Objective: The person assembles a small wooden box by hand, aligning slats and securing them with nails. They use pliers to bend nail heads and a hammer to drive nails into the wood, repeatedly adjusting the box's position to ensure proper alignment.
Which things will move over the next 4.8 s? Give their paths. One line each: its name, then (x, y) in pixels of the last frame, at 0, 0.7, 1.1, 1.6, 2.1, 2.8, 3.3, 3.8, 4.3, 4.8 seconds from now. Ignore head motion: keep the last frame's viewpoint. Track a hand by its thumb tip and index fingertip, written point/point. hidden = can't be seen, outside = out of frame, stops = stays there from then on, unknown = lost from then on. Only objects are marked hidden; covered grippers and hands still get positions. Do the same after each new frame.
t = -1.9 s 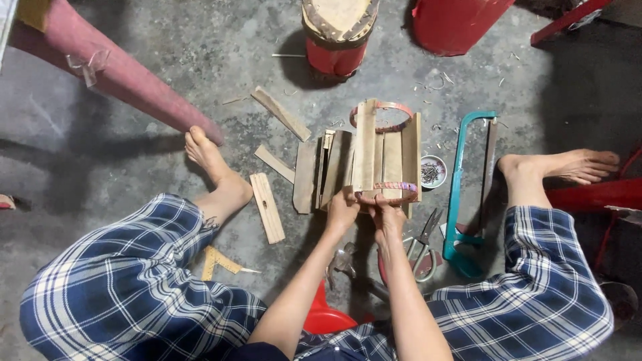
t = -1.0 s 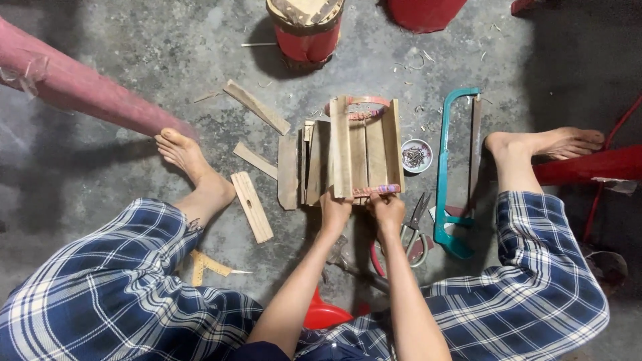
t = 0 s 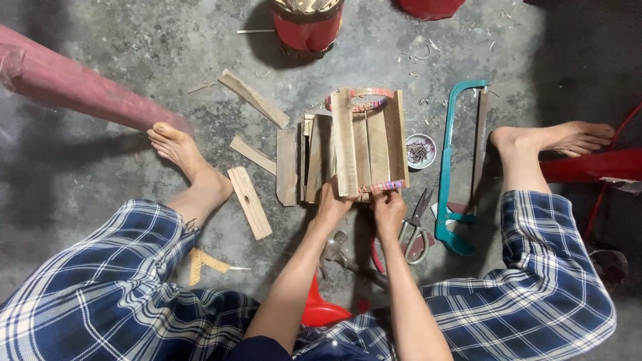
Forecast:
left hand: (356, 190)/(349, 182) (360, 191)/(350, 182) (349, 186)/(341, 183) (349, 194)/(351, 187) (337, 191)/(336, 192) (344, 194)/(342, 182) (341, 194)/(344, 186) (342, 188)/(340, 194) (345, 192)/(340, 194) (339, 189)/(335, 186)

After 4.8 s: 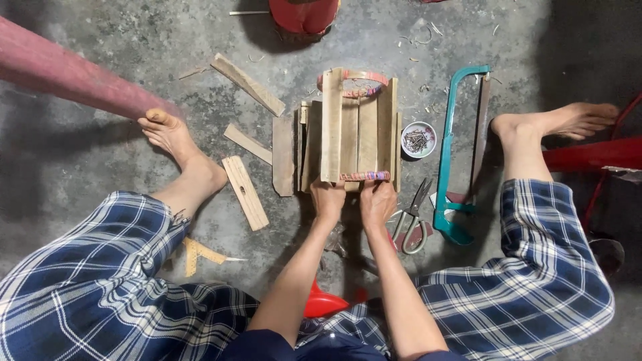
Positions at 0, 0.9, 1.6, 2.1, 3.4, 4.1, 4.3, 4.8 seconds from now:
right hand: (373, 180)/(375, 187) (418, 158)/(410, 144) (419, 155)/(412, 145) (413, 154)/(408, 151) (406, 160)/(406, 147) (408, 161)/(408, 146) (410, 160)/(408, 146) (407, 160)/(405, 152)

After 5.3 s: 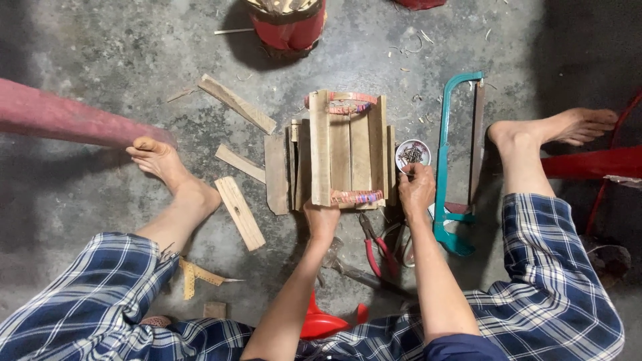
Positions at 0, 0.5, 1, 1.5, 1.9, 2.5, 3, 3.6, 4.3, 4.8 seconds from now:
small metal nail: hidden hidden hidden (406, 174) (409, 187) (356, 213) hidden hidden hidden hidden
right hand: (402, 175)/(404, 173) (412, 173)/(413, 173) (410, 179)/(403, 171) (399, 175)/(402, 174) (403, 186)/(405, 184) (354, 218)/(355, 212) (347, 198)/(346, 198) (349, 194)/(349, 194) stops

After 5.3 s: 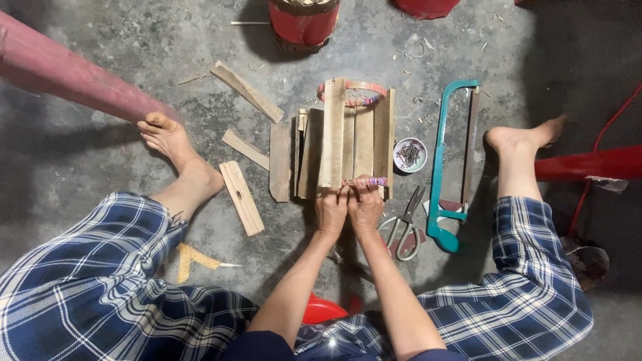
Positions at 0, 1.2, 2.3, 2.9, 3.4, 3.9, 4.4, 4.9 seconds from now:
right hand: (349, 186)/(352, 184) (359, 204)/(357, 185) (361, 203)/(353, 184) (352, 195)/(347, 188) (349, 187)/(353, 190) (354, 188)/(356, 191) (353, 188)/(354, 192) (358, 191)/(357, 191)

